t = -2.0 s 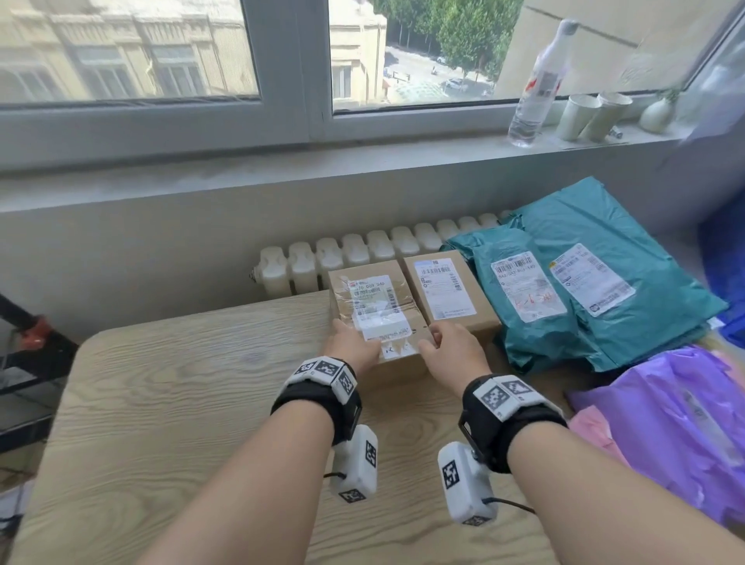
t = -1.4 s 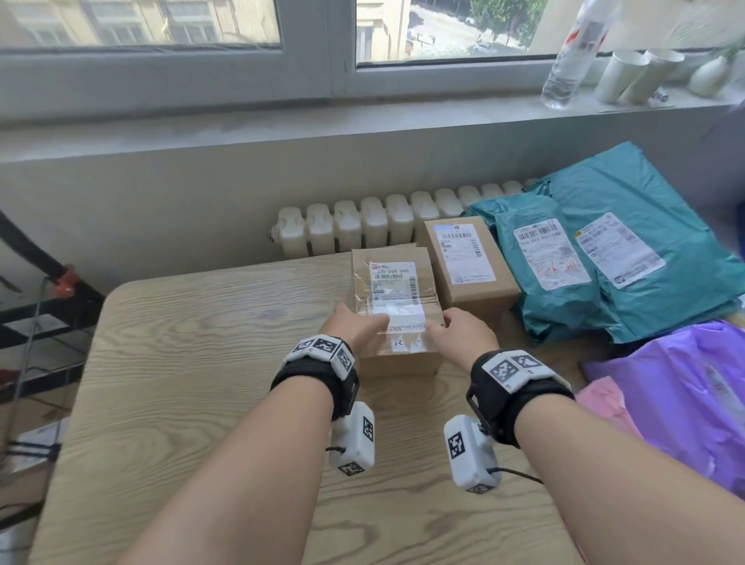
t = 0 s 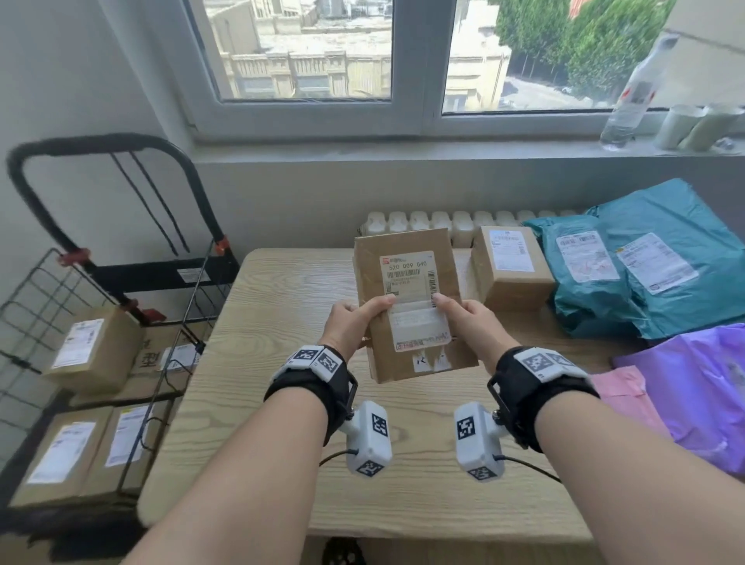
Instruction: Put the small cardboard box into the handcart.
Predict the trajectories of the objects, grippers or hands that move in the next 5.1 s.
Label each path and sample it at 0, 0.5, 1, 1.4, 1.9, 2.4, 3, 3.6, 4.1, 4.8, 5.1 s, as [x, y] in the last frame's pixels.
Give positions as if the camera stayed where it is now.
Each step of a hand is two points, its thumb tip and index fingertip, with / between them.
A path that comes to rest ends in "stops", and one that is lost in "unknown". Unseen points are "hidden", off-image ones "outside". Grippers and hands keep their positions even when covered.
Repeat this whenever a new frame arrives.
taped cardboard box with red-marked label: [413, 304] [329, 300] [208, 301] [167, 299] [139, 292] [146, 327] [156, 349] [148, 347] [140, 342] stops
left hand: [395, 296]/[371, 312] [293, 292]/[289, 310] [152, 296]/[148, 311] [107, 300]/[111, 307] [83, 295]/[93, 299] [102, 325]/[108, 320] [108, 342]/[102, 321] [104, 345]/[108, 320] [131, 321]/[146, 307] [240, 328]/[253, 312] [316, 351]/[330, 331]
right hand: [433, 295]/[437, 311] [335, 284]/[333, 307] [207, 291]/[205, 307] [160, 283]/[170, 302] [132, 273]/[150, 292] [137, 311]/[163, 322] [161, 336]/[171, 341] [152, 337]/[165, 331] [156, 320]/[162, 313] [272, 327]/[281, 326] [361, 351]/[366, 353]

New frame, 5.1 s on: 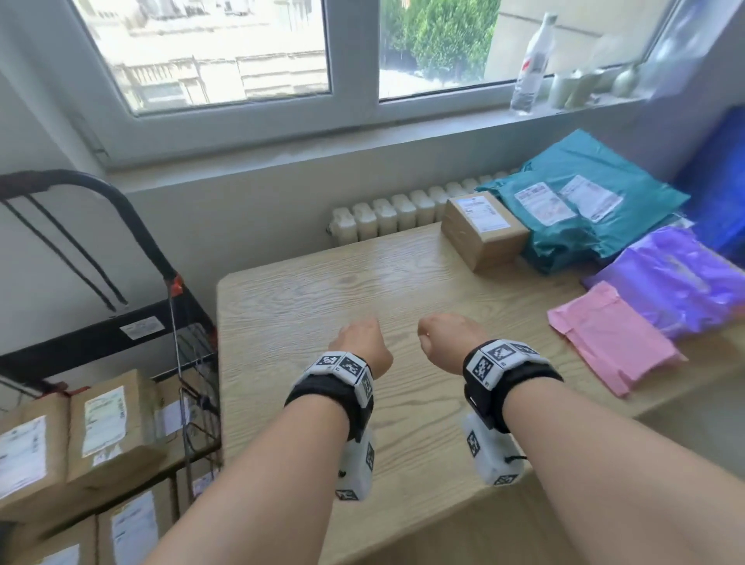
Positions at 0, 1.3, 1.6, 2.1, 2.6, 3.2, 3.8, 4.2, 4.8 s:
small cardboard box with blue-marked label: [483, 227] [483, 227] [482, 222] [471, 226] [466, 241] [447, 232] [373, 283] [272, 364] [169, 386]
left hand: [376, 349]/[374, 326] [472, 238]/[461, 232] [477, 225]/[459, 225] [481, 223]/[459, 231] [464, 226]/[435, 241] [458, 207]/[424, 237] [364, 269]/[347, 289] [244, 356]/[241, 370] [113, 394]/[137, 405]
right hand: [424, 333]/[422, 335] [514, 231]/[510, 234] [511, 221]/[506, 215] [503, 220]/[504, 219] [486, 228]/[496, 231] [474, 201]/[475, 219] [395, 245]/[387, 268] [292, 337]/[293, 358] [180, 356]/[195, 372]

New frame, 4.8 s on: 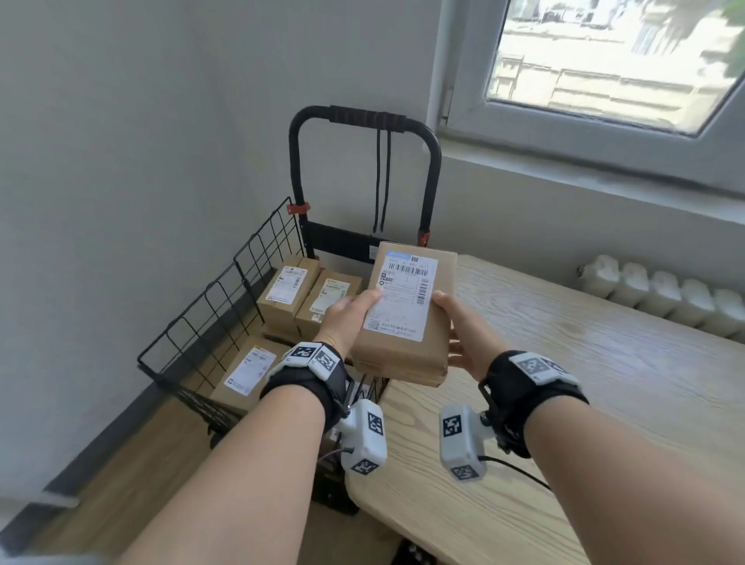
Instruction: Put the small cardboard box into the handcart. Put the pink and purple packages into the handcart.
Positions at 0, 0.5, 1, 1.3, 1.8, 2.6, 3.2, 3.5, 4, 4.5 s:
small cardboard box with blue-marked label: [405, 308] [384, 257] [364, 248] [364, 261] [367, 290] [370, 311] stops
left hand: [381, 288]/[381, 304] [364, 248]/[364, 260] [348, 243]/[347, 245] [348, 259]/[350, 261] [353, 286]/[354, 289] [351, 303]/[353, 301] [359, 283]/[365, 283] [381, 268]/[385, 273] [493, 334]/[498, 337] [718, 492]/[718, 491]
right hand: [432, 293]/[426, 310] [408, 243]/[404, 265] [388, 241]/[383, 255] [386, 256]/[384, 265] [382, 286]/[393, 288] [380, 306]/[395, 308] [372, 287]/[372, 290] [410, 276]/[409, 281] [542, 363]/[547, 352] outside

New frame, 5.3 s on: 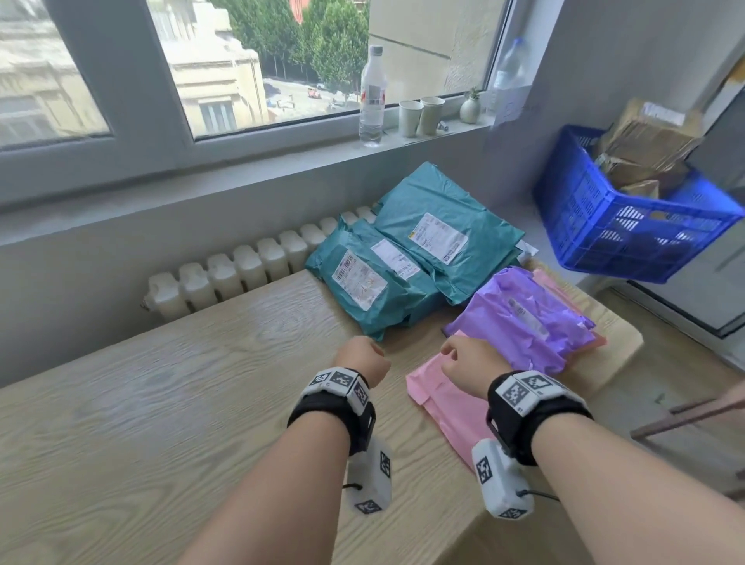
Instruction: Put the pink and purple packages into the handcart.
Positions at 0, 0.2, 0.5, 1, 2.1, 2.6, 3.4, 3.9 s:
pink mailer package: [452, 402] [452, 402] [452, 402] [464, 403] [388, 428] [208, 564] outside outside
left hand: [383, 360]/[387, 356] [400, 353]/[407, 353] [425, 385]/[421, 391] [432, 396]/[431, 394] [367, 433]/[370, 412] outside/[191, 551] outside outside
right hand: [449, 359]/[441, 351] [469, 354]/[462, 346] [485, 374]/[485, 363] [469, 388]/[476, 379] [359, 382]/[367, 403] [229, 516]/[240, 507] outside outside

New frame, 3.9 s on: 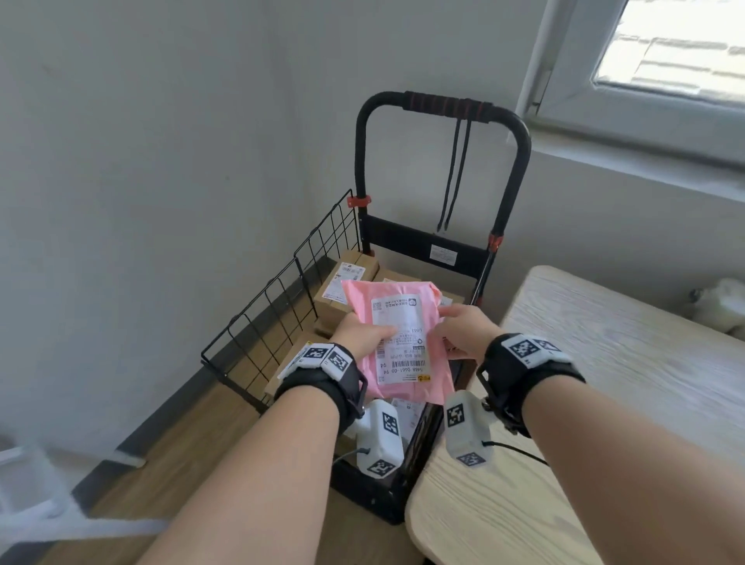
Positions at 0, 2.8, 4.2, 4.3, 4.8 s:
pink mailer package: [398, 340] [372, 396] stops
left hand: [395, 331]/[390, 327] [363, 317]/[362, 322] outside outside outside
right hand: [436, 342]/[420, 322] [411, 330]/[409, 331] outside outside outside

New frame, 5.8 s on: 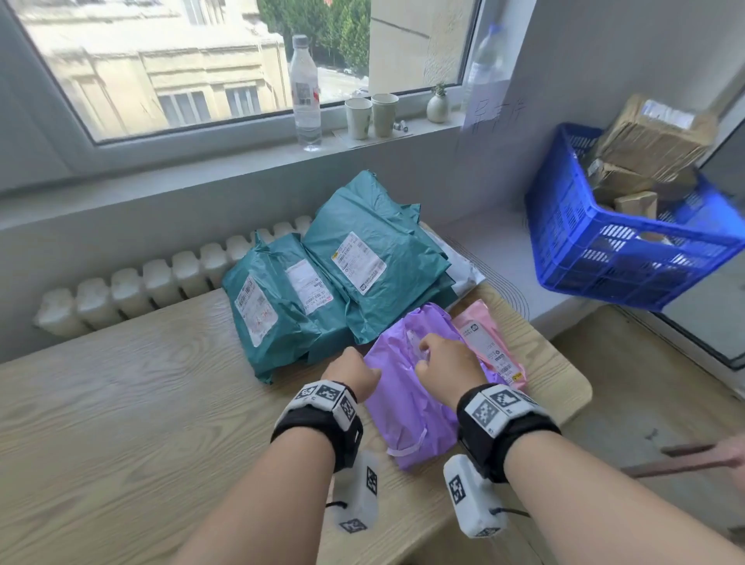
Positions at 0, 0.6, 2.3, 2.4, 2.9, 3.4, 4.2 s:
purple mailer package: [410, 394] [396, 408] [180, 460] [143, 494] outside outside outside
left hand: [373, 370]/[358, 367] [373, 382]/[363, 390] [53, 527]/[63, 521] outside/[36, 560] outside outside unknown
right hand: [426, 362]/[423, 353] [405, 395]/[415, 391] [195, 428]/[230, 376] [157, 460]/[198, 398] outside outside outside

